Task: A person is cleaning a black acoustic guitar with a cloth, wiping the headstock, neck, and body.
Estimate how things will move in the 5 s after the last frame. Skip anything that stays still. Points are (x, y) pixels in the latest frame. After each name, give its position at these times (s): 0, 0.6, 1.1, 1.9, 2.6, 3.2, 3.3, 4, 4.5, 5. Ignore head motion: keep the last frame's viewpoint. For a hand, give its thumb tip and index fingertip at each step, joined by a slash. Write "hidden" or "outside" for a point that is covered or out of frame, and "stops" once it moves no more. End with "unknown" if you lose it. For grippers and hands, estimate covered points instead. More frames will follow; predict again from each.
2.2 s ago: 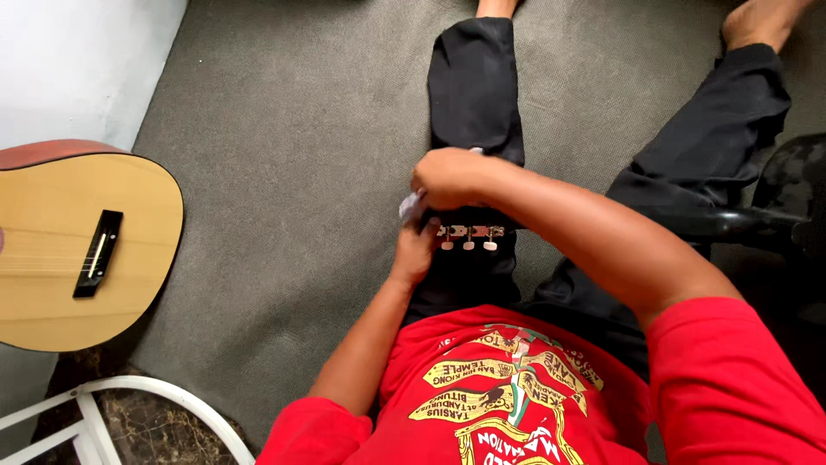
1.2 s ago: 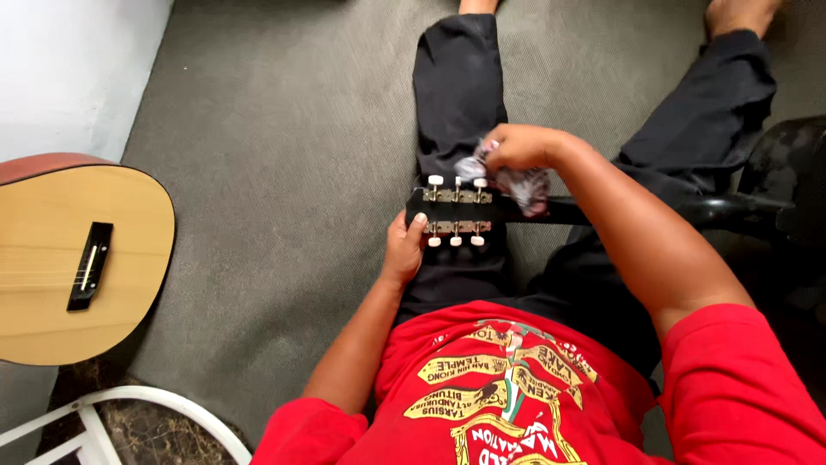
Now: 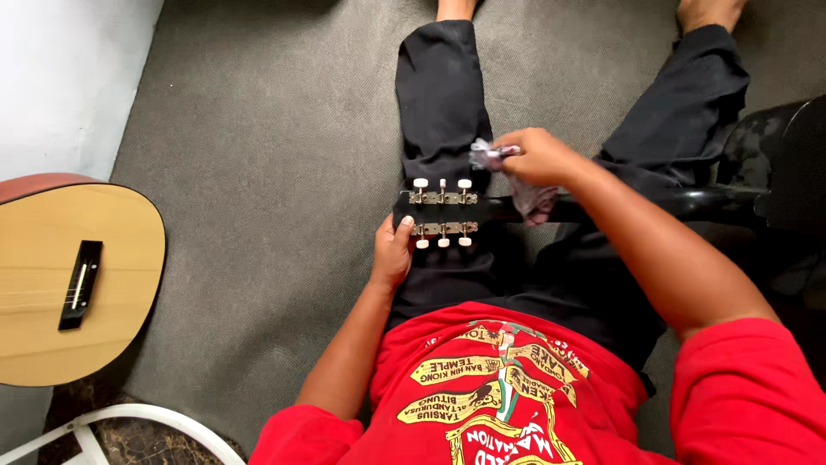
black acoustic guitar: (767, 207) (770, 200) (766, 204) (768, 201) (770, 202) (767, 207) (764, 204) (766, 206) (766, 208) (757, 187)
patterned cleaning cloth: (508, 173) (478, 198) (486, 209) (496, 213) (473, 217) (462, 234) (458, 239) (429, 249) (434, 227) (430, 234)
left hand: (411, 212)/(415, 213) (411, 213)/(413, 215) (405, 212)/(411, 213) (406, 208)/(411, 213) (409, 207)/(413, 213) (404, 210)/(412, 213) (403, 211)/(411, 213) (398, 214)/(409, 213) (390, 207)/(410, 208) (392, 216)/(402, 196)
right hand: (505, 166)/(490, 155) (479, 232)/(460, 207) (485, 242)/(484, 232) (503, 240)/(498, 224) (475, 255)/(475, 238) (455, 235)/(471, 226) (453, 232)/(468, 225) (442, 272)/(433, 251) (440, 255)/(433, 231) (438, 262)/(432, 232)

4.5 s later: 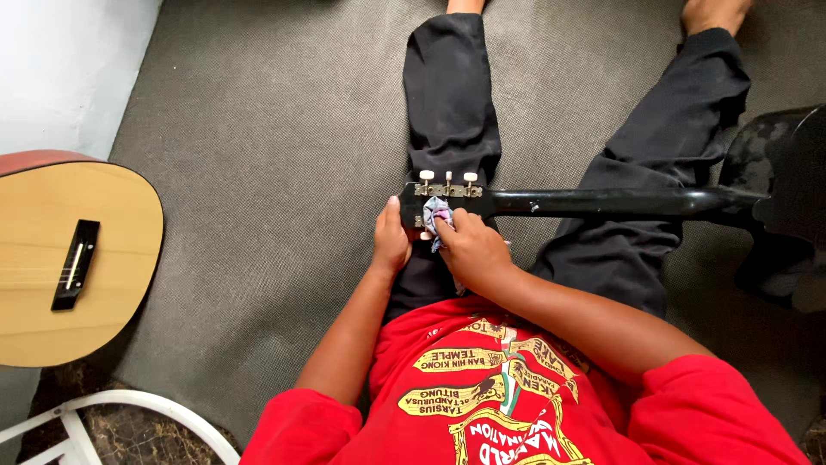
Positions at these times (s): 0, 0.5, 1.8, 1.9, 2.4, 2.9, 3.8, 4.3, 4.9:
black acoustic guitar: (767, 208) (759, 186) (747, 156) (752, 157) (763, 208) stops
patterned cleaning cloth: (438, 217) (434, 224) (552, 201) (553, 202) (556, 220) (550, 216) (466, 220) (441, 230) (440, 243)
right hand: (443, 246)/(437, 222) (441, 253)/(436, 222) (557, 221)/(553, 191) (561, 221)/(559, 193) (555, 237)/(563, 215) (552, 239)/(559, 210) (470, 250)/(465, 217) (439, 253)/(438, 227) (442, 274)/(435, 248)

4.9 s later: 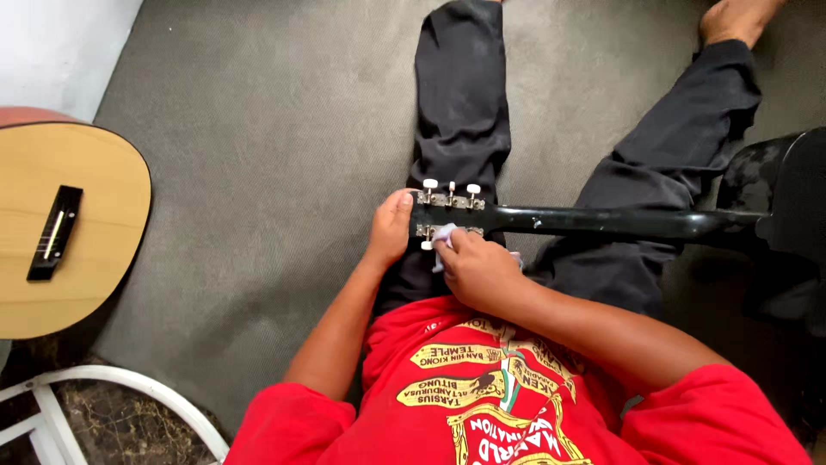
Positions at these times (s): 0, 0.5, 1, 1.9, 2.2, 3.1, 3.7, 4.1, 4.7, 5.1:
black acoustic guitar: (767, 227) (767, 233) (766, 233) (756, 221) (756, 218) (751, 221) (716, 213) (651, 220) (637, 217) (642, 216)
patterned cleaning cloth: (445, 240) (489, 237) (499, 220) (542, 219) (542, 220) (540, 221) (493, 228) (437, 231) (517, 207) (419, 225)
left hand: (406, 192)/(421, 188) (405, 191)/(423, 188) (405, 192)/(422, 190) (406, 191)/(423, 184) (407, 192)/(425, 186) (404, 191)/(419, 182) (335, 212)/(355, 200) (273, 225)/(289, 210) (289, 219)/(310, 217) (296, 205)/(314, 205)
right hand: (446, 272)/(440, 245) (482, 269)/(481, 237) (497, 250)/(495, 222) (544, 225)/(542, 216) (544, 232)/(540, 217) (539, 235)/(543, 218) (489, 240)/(487, 224) (436, 232)/(437, 228) (492, 222)/(510, 189) (376, 253)/(374, 222)

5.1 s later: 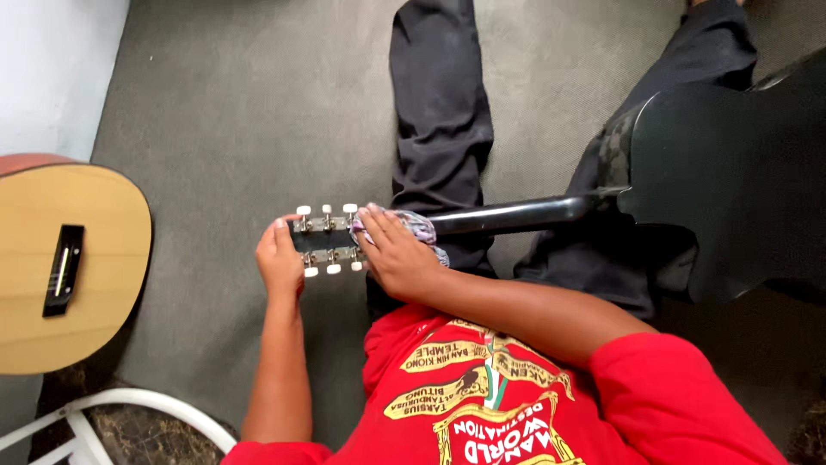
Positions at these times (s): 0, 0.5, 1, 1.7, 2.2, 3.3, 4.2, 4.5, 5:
black acoustic guitar: (629, 201) (631, 204) (644, 210) (634, 215) (649, 224) (648, 221) (651, 223) (641, 219) (640, 219)
patterned cleaning cloth: (403, 231) (520, 199) (417, 214) (422, 210) (551, 217) (439, 207) (497, 207) (549, 204) (532, 211)
left hand: (281, 223)/(300, 220) (283, 225)/(304, 222) (290, 230)/(308, 226) (286, 223)/(306, 223) (289, 205)/(306, 205) (295, 203)/(312, 202) (292, 206)/(310, 205) (291, 206)/(307, 207) (293, 218)/(309, 217)
right hand: (362, 263)/(357, 232) (497, 207)/(510, 177) (404, 248)/(411, 224) (384, 246)/(378, 229) (500, 213)/(501, 205) (411, 253)/(401, 222) (475, 246)/(470, 218) (517, 217)/(521, 191) (494, 235)/(500, 204)

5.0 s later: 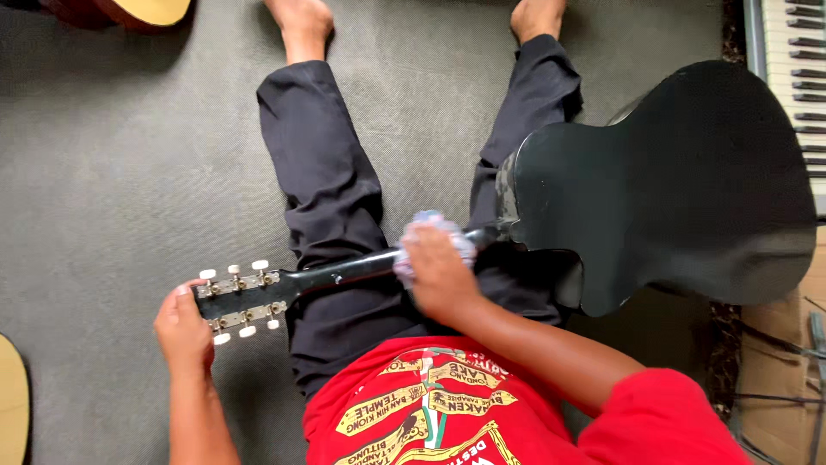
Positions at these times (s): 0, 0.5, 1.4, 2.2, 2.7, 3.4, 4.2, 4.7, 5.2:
black acoustic guitar: (521, 231) (507, 224) (506, 220) (470, 244) (458, 261) (438, 260) (436, 267) (424, 268) (415, 283)
patterned cleaning cloth: (434, 243) (364, 255) (401, 238) (437, 240) (437, 259) (420, 263) (424, 284) (499, 301) (494, 311)
left hand: (185, 289)/(205, 284) (186, 296)/(204, 290) (182, 292)/(201, 286) (135, 307)/(164, 302) (105, 284)/(131, 281) (85, 396)/(124, 366) (301, 256)/(327, 257) (298, 255)/(321, 260) (299, 263)/(318, 268)
right hand: (404, 271)/(404, 242) (336, 298)/(322, 272) (379, 269)/(371, 249) (401, 251)/(405, 255) (392, 267)/(389, 267) (374, 260)/(373, 261) (373, 305)/(372, 298) (493, 323)/(495, 305) (483, 370)/(464, 330)

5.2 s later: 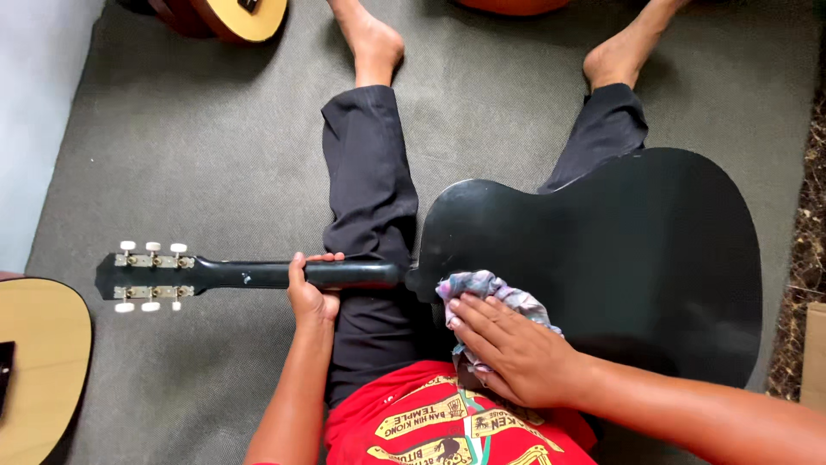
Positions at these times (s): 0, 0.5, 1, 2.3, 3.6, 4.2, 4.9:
black acoustic guitar: (419, 278) (419, 267) (426, 262) (423, 261) (415, 262) stops
patterned cleaning cloth: (488, 302) (472, 171) (453, 271) (465, 263) (478, 189) (498, 194) (478, 198)
right hand: (475, 369)/(451, 322) (460, 218)/(442, 177) (448, 346)/(420, 311) (454, 331)/(429, 293) (471, 239)/(463, 190) (498, 247)/(488, 201) (477, 241)/(468, 193)

